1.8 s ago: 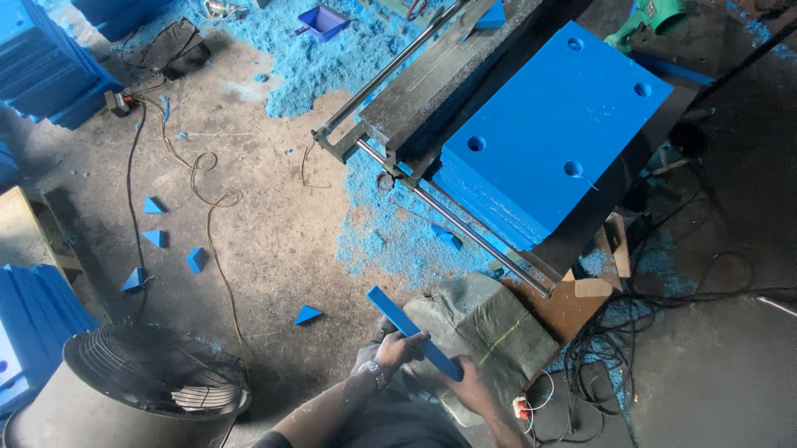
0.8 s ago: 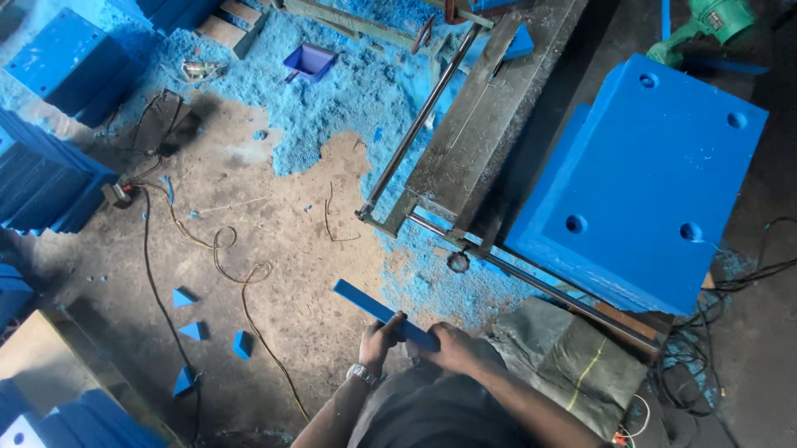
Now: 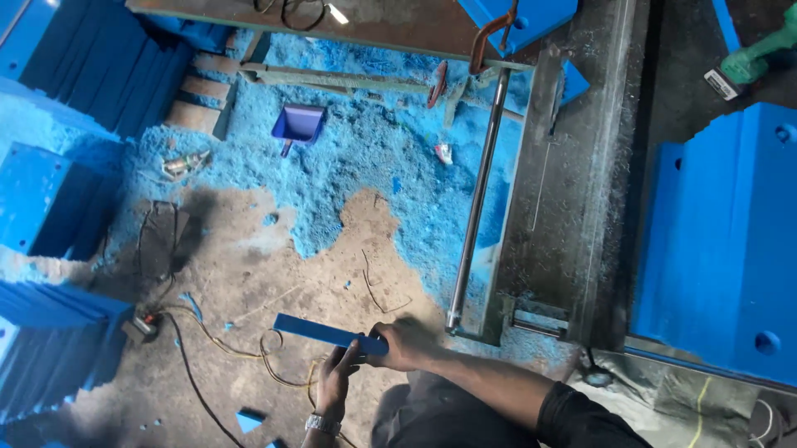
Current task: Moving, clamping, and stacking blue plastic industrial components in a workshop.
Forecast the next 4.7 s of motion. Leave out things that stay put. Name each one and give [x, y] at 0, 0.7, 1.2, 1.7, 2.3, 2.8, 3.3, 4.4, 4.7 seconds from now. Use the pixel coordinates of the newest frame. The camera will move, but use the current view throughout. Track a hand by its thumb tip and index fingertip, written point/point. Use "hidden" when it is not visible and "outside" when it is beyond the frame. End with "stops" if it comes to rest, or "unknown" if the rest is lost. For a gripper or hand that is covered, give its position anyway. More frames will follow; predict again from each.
long blue plastic strip: [331, 335] [544, 227] [600, 235] [599, 209] stops
blue triangular plastic offcut: [573, 82] [573, 82] [573, 82] [573, 82] [573, 82] [573, 82] [562, 218] [280, 183] [280, 183]
rusty metal sliding saw table: [361, 19] [361, 19] [361, 19] [361, 19] [361, 19] [361, 19] [361, 19] [361, 19] [385, 48]
left hand: [354, 347]/[362, 340] [337, 237]/[342, 242] [389, 210]/[386, 214] [397, 169]/[393, 175] [373, 161]/[367, 170] [349, 169]/[341, 178] [354, 173]/[345, 182] [360, 127]/[343, 111] [361, 130]/[368, 144]
right hand: [363, 360]/[376, 343] [533, 279]/[546, 282] [588, 274]/[611, 277] [559, 249]/[578, 243] [534, 201]/[558, 211] [570, 197]/[575, 203] [547, 205]/[572, 205] [450, 194]/[459, 194] [444, 211]/[451, 217]

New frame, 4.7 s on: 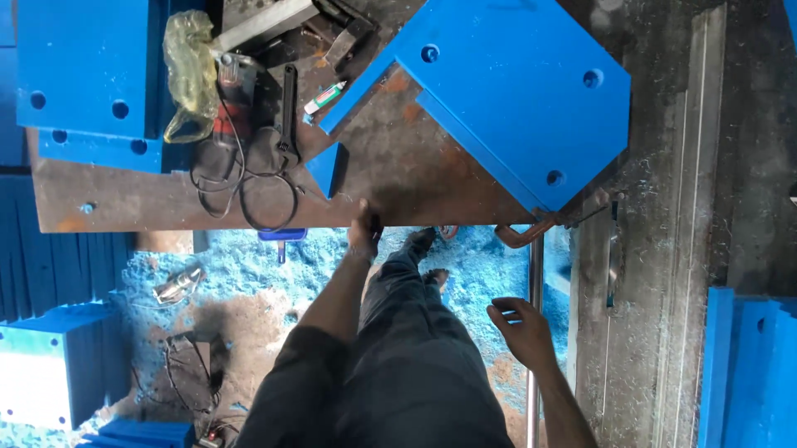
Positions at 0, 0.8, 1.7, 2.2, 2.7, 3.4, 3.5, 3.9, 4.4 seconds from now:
blue four-hole plate with cut corner: [513, 93] [513, 93] [513, 93] [513, 93] [513, 93] [513, 93] [513, 93] [434, 202] [441, 162]
rusty metal sliding saw table: [376, 156] [353, 219] [341, 250] [341, 242] [338, 242] [344, 244] stops
left hand: [363, 207]/[374, 215] [337, 260]/[344, 268] [325, 297]/[335, 305] [329, 298]/[339, 307] [330, 296]/[337, 307] [357, 308]/[347, 318] [359, 301]/[363, 312] [375, 216]/[369, 205] [371, 175]/[375, 173]
right hand: [488, 311]/[493, 305] [436, 344]/[443, 339] [412, 383]/[418, 381] [402, 358]/[411, 355] [397, 329]/[413, 316] [396, 342]/[415, 324] [396, 338]/[410, 320] [518, 266]/[539, 268] [519, 257]/[564, 245]

